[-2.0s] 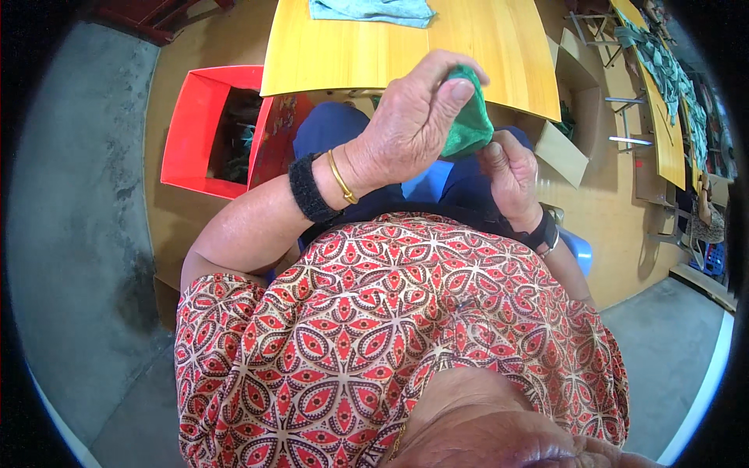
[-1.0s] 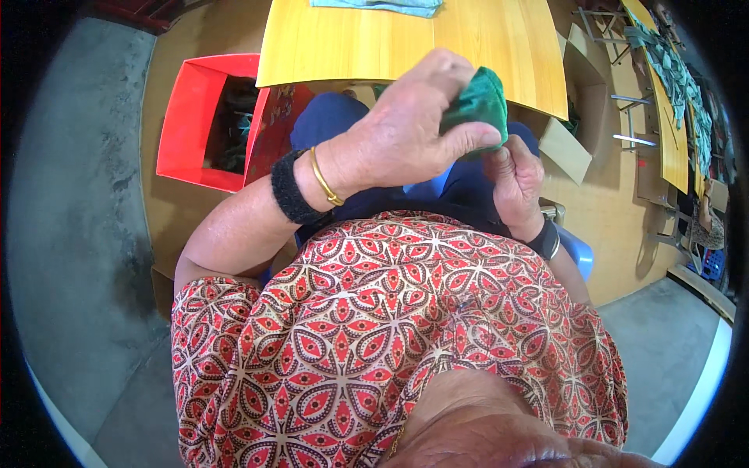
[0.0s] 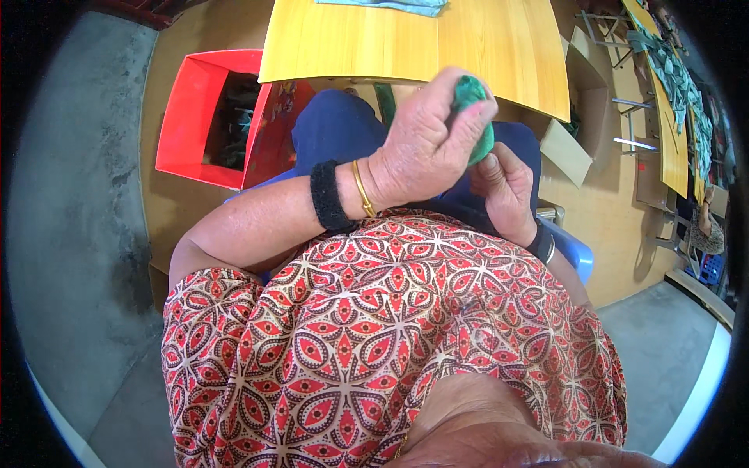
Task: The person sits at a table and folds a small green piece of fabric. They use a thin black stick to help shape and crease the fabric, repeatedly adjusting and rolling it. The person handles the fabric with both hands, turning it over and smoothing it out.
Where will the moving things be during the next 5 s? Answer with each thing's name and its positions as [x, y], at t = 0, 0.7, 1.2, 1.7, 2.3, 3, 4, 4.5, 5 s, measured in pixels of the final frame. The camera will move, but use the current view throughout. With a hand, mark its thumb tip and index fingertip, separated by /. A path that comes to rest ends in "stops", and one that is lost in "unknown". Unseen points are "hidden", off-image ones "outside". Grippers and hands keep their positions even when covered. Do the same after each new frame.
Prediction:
green fabric piece: [474, 115] [485, 105] [485, 105] [515, 114] [501, 124] [504, 127] [530, 127] [505, 110] [494, 119]
thin black stick: hidden [521, 134] [501, 127] hidden hidden hidden hidden hidden hidden
left hand: [488, 109]/[489, 105] [489, 85]/[488, 85] [493, 126]/[499, 111] [477, 192]/[491, 182] [481, 118]/[487, 114] [490, 116]/[493, 104] [495, 154]/[508, 154] [493, 106]/[496, 97] [475, 121]/[488, 77]
right hand: [483, 156]/[473, 170] [519, 141]/[519, 133] [504, 146]/[501, 152] [515, 146]/[504, 137] [502, 158]/[495, 153] [517, 153]/[496, 150] [518, 158]/[507, 150] [519, 145]/[525, 140] [505, 137]/[505, 120]

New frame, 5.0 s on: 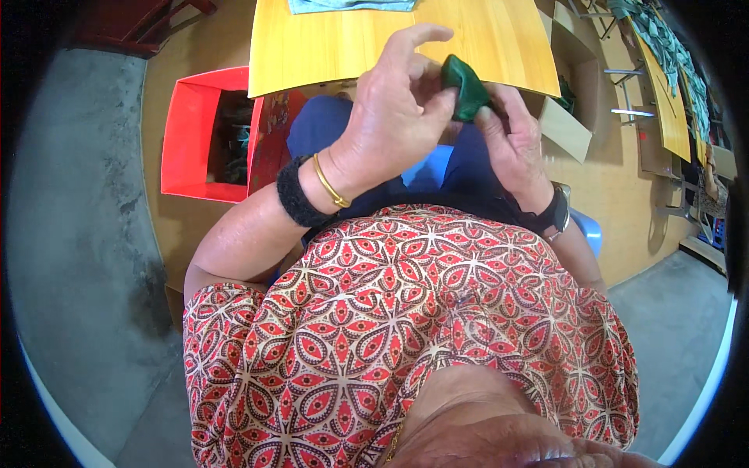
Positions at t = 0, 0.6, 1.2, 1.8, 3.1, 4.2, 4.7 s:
green fabric piece: [465, 89] [459, 90] [444, 77] [444, 70] [438, 66] [437, 66] [428, 65]
left hand: [444, 94]/[448, 46] [439, 91]/[440, 82] [439, 78]/[436, 80] [430, 67]/[432, 72] [430, 66]/[432, 69] [418, 62]/[427, 72] [410, 58]/[410, 61]
right hand: [480, 107]/[478, 90] [473, 110]/[475, 103] [458, 97]/[466, 97] [457, 95]/[465, 89] [455, 92]/[463, 89] [454, 92]/[461, 90] [451, 88]/[452, 81]

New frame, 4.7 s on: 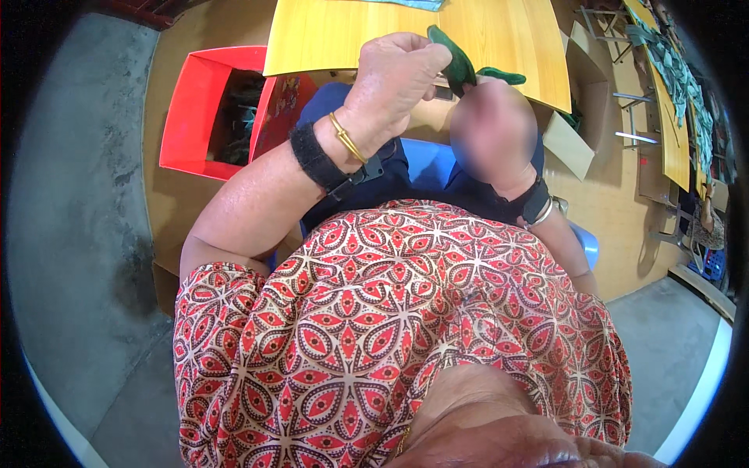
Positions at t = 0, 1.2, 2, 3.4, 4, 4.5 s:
green fabric piece: [460, 66] [482, 88] [470, 90] [472, 93] [472, 91] [491, 81]
left hand: [445, 55]/[444, 59] [451, 53]/[451, 52] [454, 55]/[462, 42] [487, 96]/[488, 75] [497, 107]/[496, 102] [493, 98]/[502, 77]
right hand: [477, 92]/[480, 85] [502, 125]/[498, 121] [503, 128]/[503, 126] [500, 133]/[499, 124] [493, 128]/[489, 117] [509, 115]/[512, 106]

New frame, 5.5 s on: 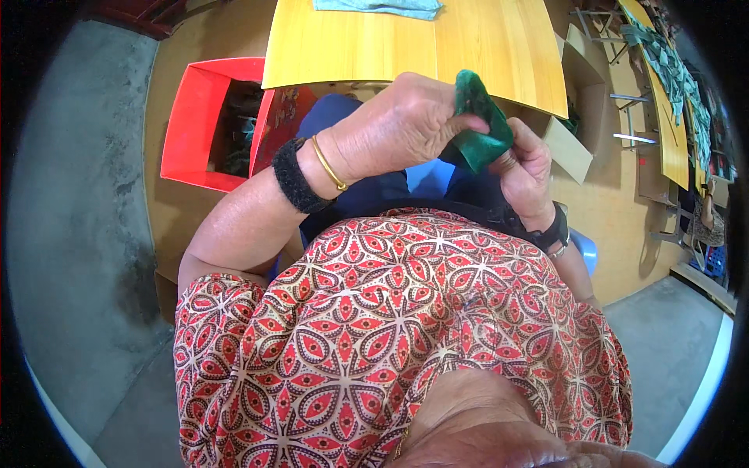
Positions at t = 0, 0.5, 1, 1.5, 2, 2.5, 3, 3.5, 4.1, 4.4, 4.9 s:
green fabric piece: [480, 123] [479, 126] [491, 121] [480, 119] [479, 136] [483, 119] [482, 130] [471, 96] [463, 123] [475, 113] [469, 118]
left hand: [477, 126]/[475, 117] [481, 111]/[494, 91] [472, 108]/[481, 100] [464, 90]/[480, 86] [474, 97]/[481, 101] [483, 88]/[489, 82] [479, 120]/[476, 112] [477, 69]/[466, 70] [487, 106]/[490, 103] [486, 109]/[473, 105] [480, 107]/[457, 102]
right hand: [487, 146]/[482, 135] [501, 140]/[501, 133] [504, 139]/[502, 125] [501, 141]/[496, 136] [491, 147]/[476, 147] [494, 135]/[474, 123] [496, 142]/[487, 127] [490, 116]/[472, 117] [488, 141]/[476, 130] [482, 135]/[467, 122] [482, 128]/[471, 136]

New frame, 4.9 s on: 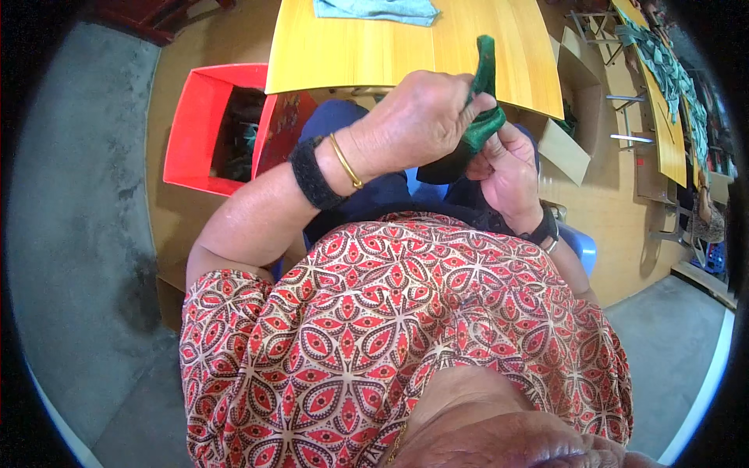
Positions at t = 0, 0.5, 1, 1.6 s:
green fabric piece: [477, 117] [474, 94] [490, 103] [496, 95]
left hand: [487, 106]/[465, 101] [468, 72]/[461, 59] [484, 99]/[484, 85] [495, 116]/[501, 96]
right hand: [488, 128]/[478, 135] [490, 120]/[475, 123] [484, 132]/[473, 121] [478, 134]/[469, 115]

